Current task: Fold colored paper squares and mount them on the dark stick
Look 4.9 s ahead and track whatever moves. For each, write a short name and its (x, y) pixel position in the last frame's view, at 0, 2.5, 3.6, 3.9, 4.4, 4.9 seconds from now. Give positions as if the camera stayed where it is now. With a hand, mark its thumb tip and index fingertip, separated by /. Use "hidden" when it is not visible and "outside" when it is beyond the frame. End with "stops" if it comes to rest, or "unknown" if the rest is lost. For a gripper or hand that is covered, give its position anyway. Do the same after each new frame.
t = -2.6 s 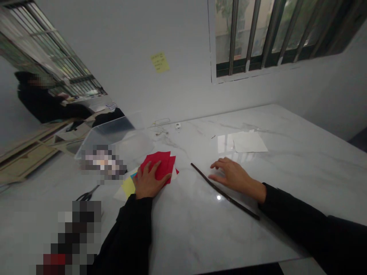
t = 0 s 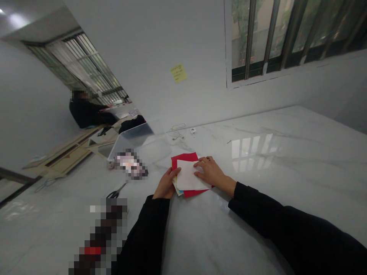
dark stick: hidden (244, 229) (237, 205) (239, 209) stops
stack of colored paper squares: (188, 174) hidden (276, 146) (279, 145) stops
white paper sheet: (191, 175) hidden (274, 135) (235, 154) (217, 161) (220, 153)
left hand: (184, 169)/(184, 164) (221, 183)/(225, 183) (219, 172)/(223, 164) (221, 166)/(215, 153) (213, 162)/(205, 155) (203, 157)/(209, 153)

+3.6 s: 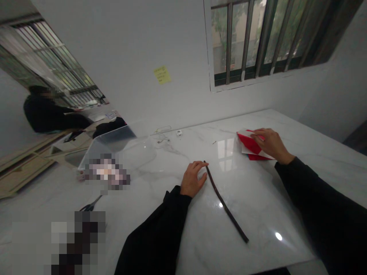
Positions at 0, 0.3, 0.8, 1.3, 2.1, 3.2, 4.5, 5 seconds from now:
white paper sheet: (252, 136) (219, 154) (202, 163) (204, 156) (203, 167) (211, 164) (207, 163) (207, 166)
left hand: (206, 174)/(210, 165) (207, 167)/(201, 156) (199, 165)/(191, 158) (190, 160)/(196, 155) (202, 167)/(200, 162) (209, 181)/(209, 159) (204, 168)/(194, 157) (205, 169)/(201, 162)
right hand: (253, 136)/(249, 137) (225, 147)/(223, 146) (214, 159)/(216, 159) (217, 156)/(216, 156) (214, 159)/(212, 157) (213, 160)/(211, 160) (207, 172)/(206, 171) (209, 165)/(215, 171)

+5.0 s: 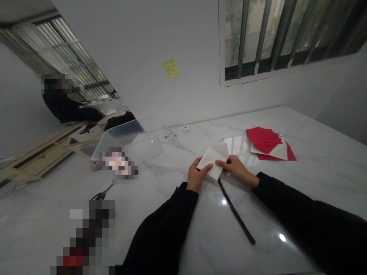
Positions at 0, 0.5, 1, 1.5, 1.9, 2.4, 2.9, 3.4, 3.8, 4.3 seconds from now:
left hand: (212, 165)/(207, 158) (215, 167)/(211, 163) (213, 167)/(210, 162) (212, 167)/(208, 161) (210, 165)/(204, 157) (210, 165)/(205, 157) (211, 165)/(209, 158) (213, 167)/(212, 163) stops
right hand: (216, 162)/(221, 167) (215, 164)/(220, 168) (216, 162)/(219, 167) (216, 162)/(219, 165) (215, 163)/(221, 169) (224, 153)/(217, 159) (217, 161)/(216, 162) (216, 163)/(214, 163) stops

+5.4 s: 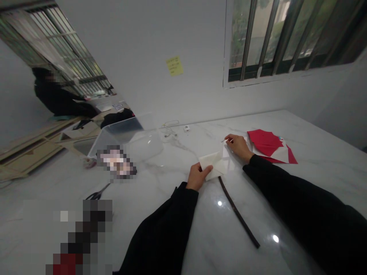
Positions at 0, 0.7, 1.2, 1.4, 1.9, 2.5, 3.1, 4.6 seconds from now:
small pin: hidden hidden (232, 151) (227, 157) hidden hidden hidden hidden
right hand: (228, 141)/(225, 140) (229, 143)/(228, 143) (233, 151)/(233, 153) (228, 156)/(228, 155) (222, 163)/(222, 163) (218, 167)/(217, 168) stops

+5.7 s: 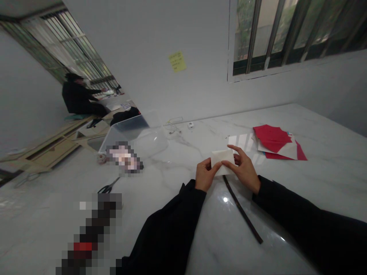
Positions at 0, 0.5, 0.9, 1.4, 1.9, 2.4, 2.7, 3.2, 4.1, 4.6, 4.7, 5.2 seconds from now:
dark stick: (237, 205) (237, 205) (231, 198) (202, 173) (216, 154) (237, 181) (250, 178) (220, 207) (204, 195) (205, 197) (205, 197) (203, 203)
white paper sheet: (222, 162) (234, 151) (237, 148) (238, 149) (245, 143) (241, 146) (231, 156) (219, 189) (236, 162) (237, 162) (237, 162) (233, 162)
left hand: (223, 162)/(222, 159) (212, 155)/(214, 154) (222, 166)/(217, 151) (197, 147)/(193, 138) (209, 158)/(205, 155) (238, 192)/(240, 185) (218, 162)/(218, 157) (217, 158)/(217, 154) (226, 171)/(224, 157) (227, 176)/(226, 160) (227, 176)/(226, 160) (228, 179)/(227, 162)
right hand: (224, 162)/(227, 147) (234, 152)/(231, 151) (238, 148)/(236, 147) (238, 150)/(236, 148) (244, 144)/(242, 141) (240, 147)/(238, 144) (231, 158)/(227, 159) (222, 188)/(217, 184) (234, 163)/(233, 162) stops

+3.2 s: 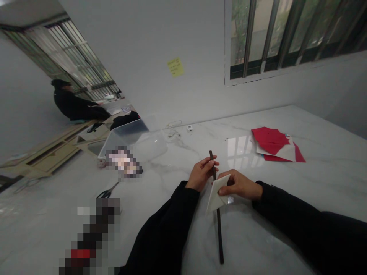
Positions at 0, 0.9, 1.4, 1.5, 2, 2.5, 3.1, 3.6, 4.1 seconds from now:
dark stick: (218, 212) (202, 199) (203, 202) (203, 202) (202, 208) (201, 211) (201, 198) (207, 191) (206, 192)
white paper sheet: (218, 193) (234, 165) (235, 165) (235, 165) (232, 165) (230, 166) (234, 160) (219, 145) (220, 147)
left hand: (215, 162)/(216, 157) (224, 174)/(222, 160) (225, 179)/(225, 164) (225, 180)/(225, 164) (226, 183)/(225, 165) (227, 183)/(224, 168) (220, 173)/(221, 168) (214, 163)/(213, 159) (215, 165)/(214, 161)
right hand: (220, 192)/(216, 188) (233, 166)/(231, 166) (232, 166)/(231, 165) (232, 167)/(231, 165) (231, 168)/(230, 164) (230, 169)/(227, 164) (234, 157)/(232, 155) (234, 153)/(238, 140) (235, 150)/(236, 145)

